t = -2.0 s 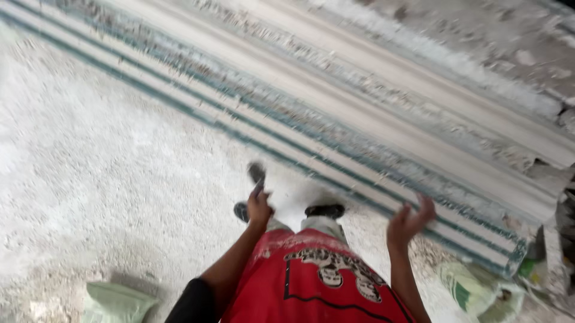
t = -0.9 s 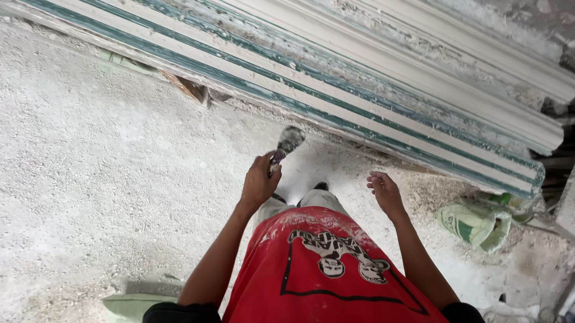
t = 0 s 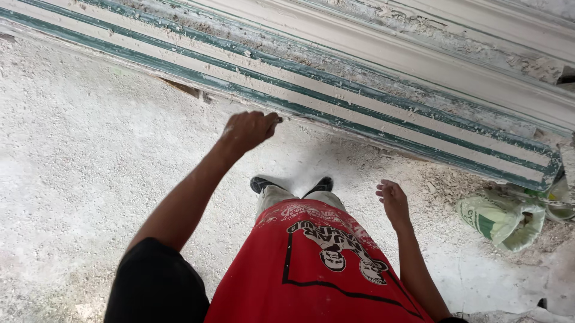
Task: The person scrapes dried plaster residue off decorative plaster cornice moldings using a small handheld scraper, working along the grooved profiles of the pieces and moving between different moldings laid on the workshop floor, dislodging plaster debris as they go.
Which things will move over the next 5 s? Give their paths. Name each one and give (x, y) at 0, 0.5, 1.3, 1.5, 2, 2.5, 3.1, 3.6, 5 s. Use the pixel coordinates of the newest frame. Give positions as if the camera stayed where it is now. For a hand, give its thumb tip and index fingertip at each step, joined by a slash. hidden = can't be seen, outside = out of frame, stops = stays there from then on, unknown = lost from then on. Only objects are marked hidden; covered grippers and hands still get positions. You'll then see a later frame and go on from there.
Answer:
small metal scraper with purple handle: (279, 119) (300, 132) (305, 110) (303, 134) (259, 171) (197, 203) (129, 163) (47, 147) outside
left hand: (275, 121)/(272, 118) (294, 148)/(296, 131) (325, 78)/(321, 75) (308, 103)/(312, 98) (262, 181)/(254, 178) (205, 207)/(200, 206) (137, 170)/(132, 167) (54, 149)/(60, 149) outside
right hand: (384, 184)/(380, 179) (378, 184)/(374, 179) (384, 172)/(380, 166) (383, 170)/(378, 164) (335, 167)/(337, 168) (244, 150)/(247, 147) (146, 126)/(144, 126) (62, 95)/(69, 101) outside

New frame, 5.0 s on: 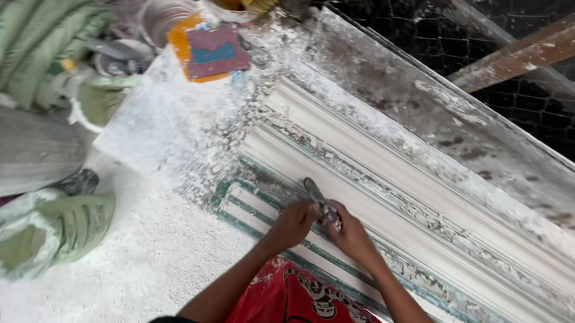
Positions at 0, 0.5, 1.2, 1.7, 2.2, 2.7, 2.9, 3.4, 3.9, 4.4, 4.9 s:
small metal scraper with purple handle: (322, 203) (343, 162) (335, 140) (321, 131) (325, 130) (353, 130) (307, 107) (304, 106) (339, 123) (359, 135) (295, 108)
left hand: (314, 208)/(312, 209) (330, 173)/(335, 147) (320, 143)/(322, 131) (304, 134)/(308, 123) (312, 130)/(310, 116) (295, 137)/(291, 116) (292, 139)/(288, 120) (295, 136)/(289, 117) (296, 134)/(291, 116) (297, 137)/(293, 120) (296, 122)/(301, 121)
right hand: (326, 223)/(326, 201) (345, 176)/(348, 160) (340, 144)/(338, 132) (326, 132)/(325, 127) (327, 133)/(325, 127) (347, 133)/(346, 141) (314, 116)/(312, 123) (306, 113)/(310, 118) (341, 126)/(337, 128) (359, 140)/(357, 144) (311, 147)/(301, 137)

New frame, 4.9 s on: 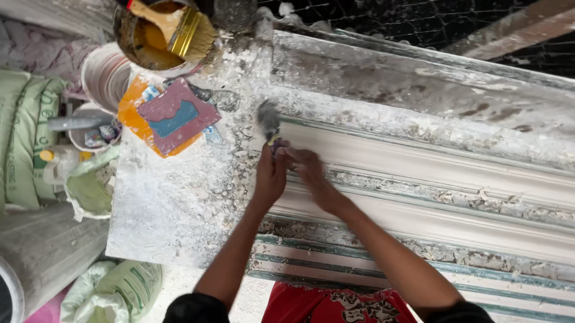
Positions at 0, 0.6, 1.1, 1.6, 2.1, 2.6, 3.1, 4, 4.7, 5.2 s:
small metal scraper with purple handle: (272, 133) (319, 122) (261, 124) (268, 123) (328, 135) (371, 142) (423, 143) (374, 131) (386, 123) (375, 125)
left hand: (279, 149)/(284, 142) (312, 125)/(314, 122) (225, 127)/(260, 125) (243, 129)/(271, 124) (310, 134)/(330, 135) (350, 143)/(363, 138) (410, 147)/(410, 144) (370, 133)/(367, 126) (380, 130)/(376, 127) (374, 131)/(369, 117)
right hand: (305, 172)/(291, 156) (461, 201)/(470, 187) (456, 202)/(465, 192) (453, 203)/(463, 192) (454, 204)/(461, 192) (452, 204)/(461, 190) (455, 202)/(466, 188) (478, 207)/(485, 199) (462, 195)/(477, 190) (515, 202)/(533, 194)

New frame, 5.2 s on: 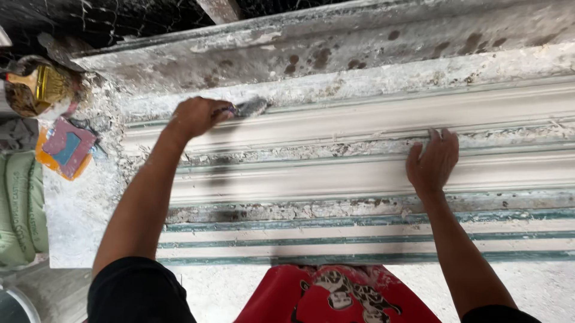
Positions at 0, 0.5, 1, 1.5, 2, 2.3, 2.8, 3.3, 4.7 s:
small metal scraper with purple handle: (237, 110) (309, 109) (299, 112) (358, 103) (345, 106) (341, 108) (438, 107) (270, 113) (405, 101)
left hand: (233, 115)/(232, 105) (296, 115)/(307, 107) (287, 117)/(301, 115) (353, 104)/(355, 106) (336, 111)/(339, 102) (333, 114)/(341, 112) (417, 115)/(413, 118) (261, 119)/(265, 109) (386, 109)/(399, 102)
right hand: (418, 143)/(432, 130) (424, 147)/(430, 136) (425, 151)/(434, 140) (425, 151)/(435, 139) (423, 150)/(433, 140) (424, 148)/(433, 136) (421, 147)/(433, 135) (413, 150)/(425, 140) (548, 137)/(559, 125)

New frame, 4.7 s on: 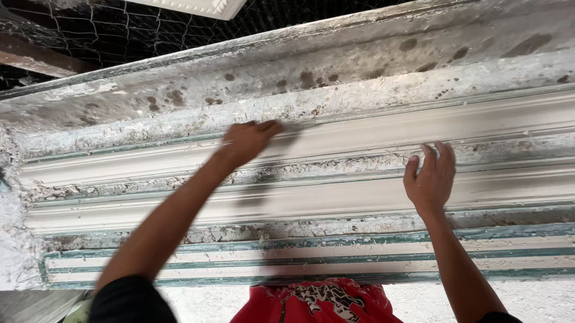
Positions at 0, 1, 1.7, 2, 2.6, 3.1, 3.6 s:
small metal scraper with purple handle: (284, 127) (285, 118) (329, 111) (473, 92) (486, 101) (317, 113) (483, 86)
left hand: (265, 136)/(280, 128) (278, 122)/(280, 118) (318, 117)/(321, 108) (445, 105)/(459, 89) (480, 108)/(482, 102) (314, 122)/(308, 108) (473, 92)/(473, 86)
right hand: (414, 158)/(424, 146) (419, 161)/(427, 149) (413, 157)/(422, 146) (411, 167)/(424, 146) (547, 150)/(558, 133) (545, 151)/(561, 129) (552, 148)/(568, 125)

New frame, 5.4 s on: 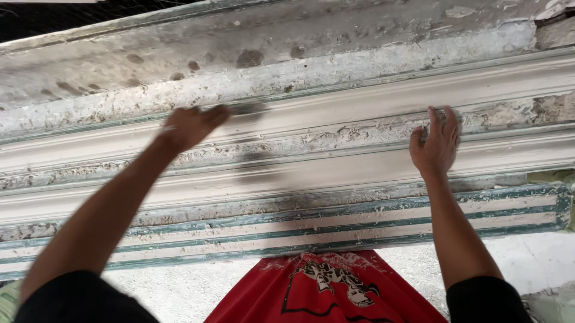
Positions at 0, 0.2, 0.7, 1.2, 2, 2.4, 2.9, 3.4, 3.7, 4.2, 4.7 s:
small metal scraper with purple handle: (232, 110) (263, 106) (301, 91) (373, 80) (452, 60) (323, 90) (357, 90) (392, 88) (395, 90) (351, 80) (419, 71)
left hand: (216, 119)/(237, 108) (243, 121)/(256, 109) (294, 100)/(295, 95) (352, 90)/(358, 75) (435, 70)/(435, 64) (306, 101)/(322, 87) (332, 110)/(350, 91) (361, 104)/(386, 87) (381, 109)/(386, 94) (354, 87)/(350, 73) (412, 77)/(413, 65)
right hand: (419, 129)/(431, 109) (418, 131)/(431, 111) (419, 133)/(430, 110) (414, 132)/(427, 109) (398, 129)/(419, 107) (535, 100)/(566, 82) (522, 106)/(552, 88) (520, 112)/(546, 94) (515, 114)/(546, 95) (510, 107)/(544, 90) (509, 112)/(540, 95)

